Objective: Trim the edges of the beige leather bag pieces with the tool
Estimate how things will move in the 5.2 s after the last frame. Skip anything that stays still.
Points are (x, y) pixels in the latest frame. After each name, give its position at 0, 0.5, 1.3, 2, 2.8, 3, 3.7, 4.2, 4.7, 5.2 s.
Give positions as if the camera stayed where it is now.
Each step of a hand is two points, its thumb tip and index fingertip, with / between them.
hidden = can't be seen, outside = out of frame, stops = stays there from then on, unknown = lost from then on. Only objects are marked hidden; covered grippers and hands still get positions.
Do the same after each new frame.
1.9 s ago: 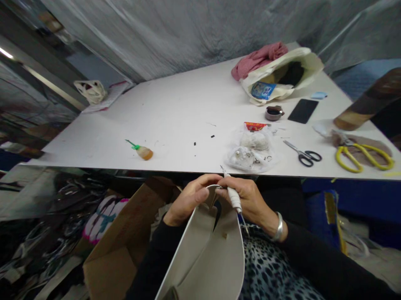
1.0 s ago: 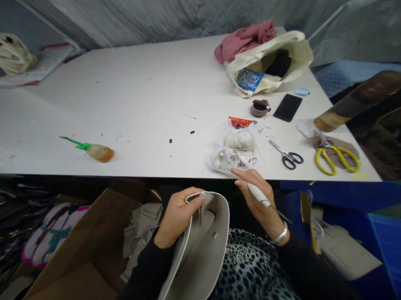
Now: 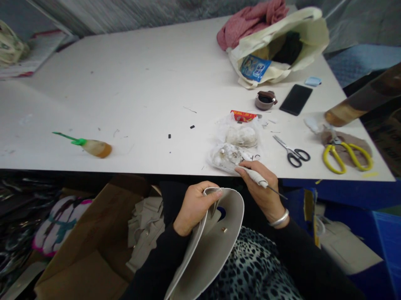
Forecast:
beige leather bag: (208, 243) (210, 247) (213, 250) (202, 241) (202, 243) (202, 244) (204, 245) (205, 249) (206, 251) (203, 253)
white-wrapped pointed hand tool: (256, 177) (260, 176) (247, 176) (265, 174) (256, 172) (252, 173) (246, 177) (249, 178) (248, 178) (272, 185)
left hand: (223, 193)/(220, 193) (227, 196)/(224, 197) (233, 204)/(230, 206) (214, 186)/(209, 187) (215, 191)/(211, 191) (216, 193)/(213, 193) (218, 192)/(214, 192) (218, 194)/(213, 193) (218, 196)/(214, 195) (213, 195)/(208, 196)
right hand: (239, 170)/(239, 168) (243, 178)/(239, 183) (232, 183)/(234, 193) (247, 166)/(245, 165) (238, 174)/(235, 180) (234, 178)/(231, 184) (227, 181)/(225, 184) (231, 182)/(228, 187) (231, 181)/(227, 186) (250, 178)/(242, 174)

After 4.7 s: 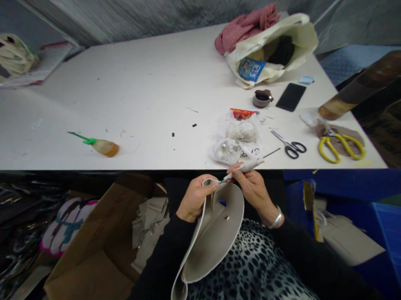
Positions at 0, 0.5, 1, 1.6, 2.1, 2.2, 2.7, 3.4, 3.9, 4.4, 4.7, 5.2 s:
beige leather bag: (211, 233) (208, 236) (169, 237) (180, 207) (182, 203) (182, 207) (179, 211) (173, 237) (172, 263) (189, 242) (184, 234) (204, 226)
white-wrapped pointed hand tool: (247, 166) (269, 169) (250, 193) (224, 213) (233, 212) (233, 215) (232, 218) (212, 193) (209, 206) (227, 191) (266, 178) (262, 167)
left hand: (221, 184)/(217, 184) (216, 183)/(211, 185) (130, 194)/(126, 198) (141, 205)/(138, 214) (141, 208)/(139, 211) (138, 212)/(136, 214) (129, 216)/(131, 221) (145, 278)/outside (171, 217)/(178, 188) (205, 188)/(207, 180) (199, 171)/(199, 171) (217, 173)/(218, 174)
right hand: (232, 169)/(228, 175) (249, 164)/(242, 162) (232, 183)/(231, 185) (208, 214)/(220, 207) (218, 210)/(226, 208) (217, 212)/(226, 211) (216, 212)/(223, 213) (192, 191)/(204, 188) (188, 205)/(200, 199) (212, 182)/(212, 181) (248, 167)/(240, 157) (245, 159)/(244, 159)

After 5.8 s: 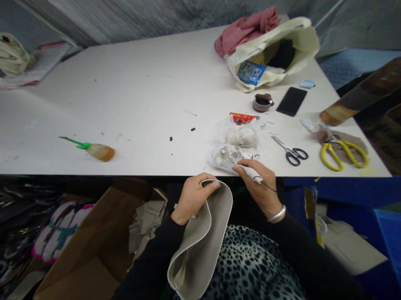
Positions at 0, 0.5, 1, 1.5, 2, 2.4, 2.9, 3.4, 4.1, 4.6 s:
beige leather bag: (202, 240) (205, 242) (208, 245) (203, 241) (200, 241) (201, 242) (203, 244) (204, 246) (204, 247) (209, 255)
white-wrapped pointed hand tool: (252, 173) (256, 176) (253, 178) (266, 173) (256, 173) (262, 176) (252, 179) (251, 198) (254, 214) (227, 202)
left hand: (219, 184)/(219, 184) (222, 187)/(222, 185) (225, 191)/(225, 192) (218, 186)/(215, 186) (212, 185)/(209, 185) (214, 188)/(213, 187) (217, 190)/(215, 190) (214, 189)/(212, 189) (212, 189)/(211, 189) (219, 197)/(217, 198)
right hand: (237, 169)/(238, 166) (237, 176)/(235, 181) (235, 178)/(235, 186) (249, 166)/(246, 167) (240, 166)/(238, 167) (240, 174)/(238, 178) (231, 183)/(228, 185) (226, 196)/(223, 195) (236, 200)/(229, 193) (214, 205)/(221, 197)

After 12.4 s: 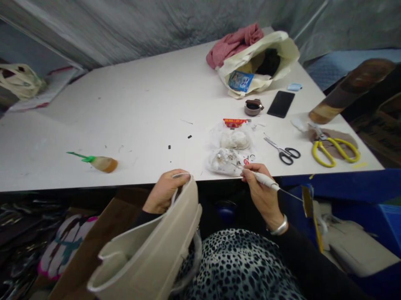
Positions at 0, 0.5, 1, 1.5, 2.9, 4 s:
beige leather bag: (157, 250) (211, 241) (210, 249) (214, 252) (203, 246) (205, 251)
white-wrapped pointed hand tool: (264, 179) (256, 171) (257, 170) (260, 178) (255, 170) (243, 179)
left hand: (192, 175)/(190, 179) (225, 192)/(224, 195) (225, 195)/(224, 196) (232, 199)/(231, 199) (213, 193)/(211, 194) (216, 199)/(214, 198)
right hand: (245, 170)/(244, 169) (239, 167)/(237, 167) (238, 166)/(238, 166) (242, 181)/(241, 187) (238, 166)/(237, 166) (226, 185)/(226, 189)

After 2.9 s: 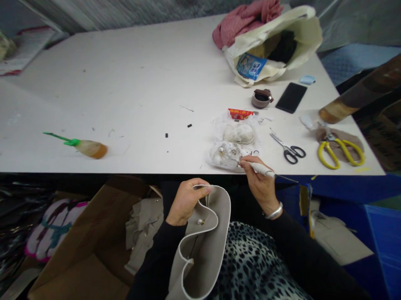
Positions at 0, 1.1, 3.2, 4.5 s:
beige leather bag: (200, 243) (203, 249) (152, 245) (173, 259)
white-wrapped pointed hand tool: (261, 168) (248, 177) (237, 226) (235, 212)
left hand: (213, 189)/(210, 189) (217, 195)/(213, 194) (88, 232)/(79, 235) outside
right hand: (243, 163)/(241, 163) (229, 182)/(228, 187) (215, 225)/(227, 218) (217, 207)/(234, 205)

